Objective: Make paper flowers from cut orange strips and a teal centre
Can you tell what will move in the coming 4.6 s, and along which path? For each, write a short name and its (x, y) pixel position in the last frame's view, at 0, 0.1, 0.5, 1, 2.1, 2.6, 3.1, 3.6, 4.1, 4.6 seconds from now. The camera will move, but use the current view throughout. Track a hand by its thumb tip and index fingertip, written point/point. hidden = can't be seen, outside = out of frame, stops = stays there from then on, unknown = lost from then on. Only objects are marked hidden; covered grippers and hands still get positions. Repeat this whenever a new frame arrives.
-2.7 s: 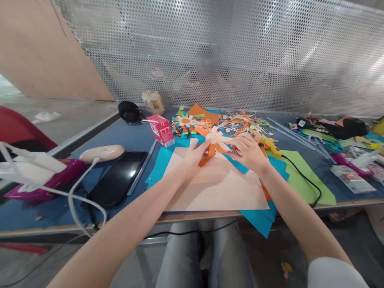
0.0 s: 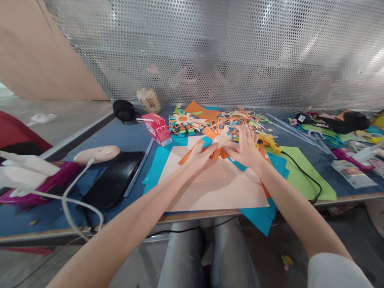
peach and orange paper flower with teal centre: (220, 140) (222, 141) (220, 140) (220, 138) (225, 151) (225, 148) stops
right hand: (225, 148)/(232, 129) (225, 148)/(231, 128) (226, 146)/(232, 128) (228, 144)/(234, 127) (229, 142)/(232, 122) (226, 149)/(228, 141) (225, 151)/(229, 129) stops

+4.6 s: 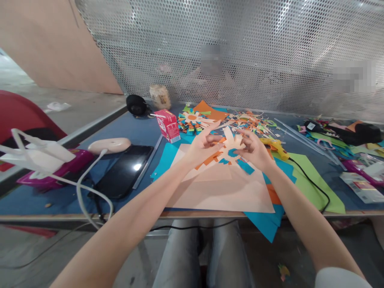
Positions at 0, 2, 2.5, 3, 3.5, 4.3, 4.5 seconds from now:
left hand: (225, 146)/(221, 124) (224, 147)/(224, 137) (227, 151)/(225, 138) (224, 146)/(221, 134) (225, 144)/(229, 134) (222, 143)/(229, 136) (222, 143)/(229, 138)
right hand: (233, 153)/(236, 132) (237, 154)/(230, 157) (237, 155)/(228, 157) (238, 155)/(227, 157) (240, 154)/(228, 154) stops

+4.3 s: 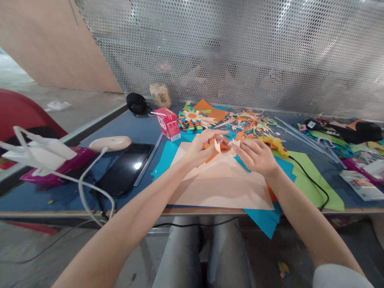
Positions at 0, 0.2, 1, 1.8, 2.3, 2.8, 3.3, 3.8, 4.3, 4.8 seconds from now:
peach and orange paper flower with teal centre: (231, 146) (231, 146) (232, 140) (229, 150) (235, 137) (237, 145) (237, 145) (237, 146) (236, 146) (246, 135)
left hand: (223, 141)/(229, 134) (222, 141)/(230, 136) (219, 136)/(225, 131) (221, 139)/(221, 139) (217, 133)/(218, 132) (230, 152)/(229, 151) (230, 151)/(230, 151) (229, 149)/(228, 153) (229, 154)/(229, 153) (218, 136)/(219, 136)
right hand: (241, 151)/(228, 149) (241, 151)/(227, 149) (238, 149)/(239, 132) (231, 152)/(234, 133) (240, 146)/(242, 130) (241, 158)/(232, 165) (242, 156)/(234, 165) (240, 158)/(232, 167) (239, 158)/(231, 168) (247, 144)/(256, 129)

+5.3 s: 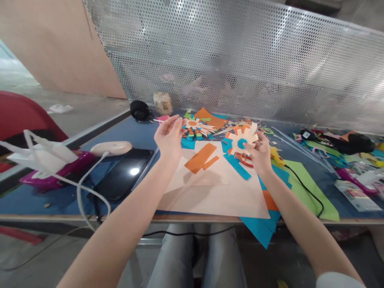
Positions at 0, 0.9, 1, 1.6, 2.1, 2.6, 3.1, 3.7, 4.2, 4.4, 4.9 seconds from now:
peach and orange paper flower with teal centre: (242, 142) (229, 149) (227, 151) (227, 159) (227, 159) (228, 163) (227, 161) (227, 154) stops
left hand: (180, 116)/(176, 116) (225, 152)/(222, 151) (223, 153)/(221, 153) (221, 157)/(216, 161) (222, 157)/(216, 161) (222, 159)/(212, 162) (222, 158)/(213, 161) (220, 151)/(211, 156) stops
right hand: (245, 144)/(255, 133) (239, 146)/(245, 128) (244, 144)/(246, 130) (237, 148)/(237, 152) (232, 155)/(235, 146) (237, 153)/(235, 154) (247, 142)/(242, 145) (246, 144)/(243, 146) (235, 151)/(238, 149) (237, 150)/(236, 153) (242, 149)/(242, 149)

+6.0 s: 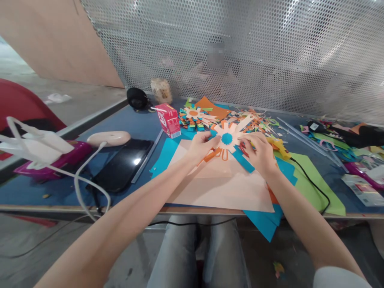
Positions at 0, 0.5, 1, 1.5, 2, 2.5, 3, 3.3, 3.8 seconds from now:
peach and orange paper flower with teal centre: (227, 138) (227, 138) (232, 153) (221, 154) (218, 159) (218, 159) (218, 159) (225, 157) (219, 157)
right hand: (245, 140)/(238, 141) (247, 136)/(245, 137) (239, 144)/(239, 143) (237, 145)/(239, 144) (238, 147)/(238, 145) (235, 147)/(234, 142) (239, 142)/(237, 141) (255, 130)/(253, 129) (244, 138)/(237, 138)

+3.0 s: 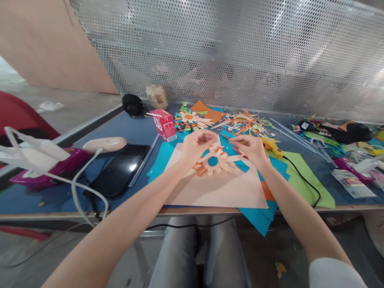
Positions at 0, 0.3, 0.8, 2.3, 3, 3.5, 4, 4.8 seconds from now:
left hand: (218, 141)/(215, 138) (226, 147)/(223, 144) (219, 139)/(217, 136) (223, 150)/(223, 141) (224, 154)/(224, 135) (216, 140)/(211, 128) (217, 142)/(212, 130) (231, 178)/(238, 168)
right hand: (233, 143)/(231, 142) (246, 131)/(245, 130) (237, 139)/(231, 139) (221, 149)/(217, 141) (228, 148)/(227, 150) (301, 173)/(308, 181) unknown

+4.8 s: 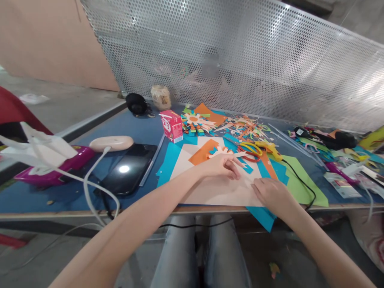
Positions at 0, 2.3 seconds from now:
left hand: (238, 179)/(244, 169) (148, 157)/(126, 129)

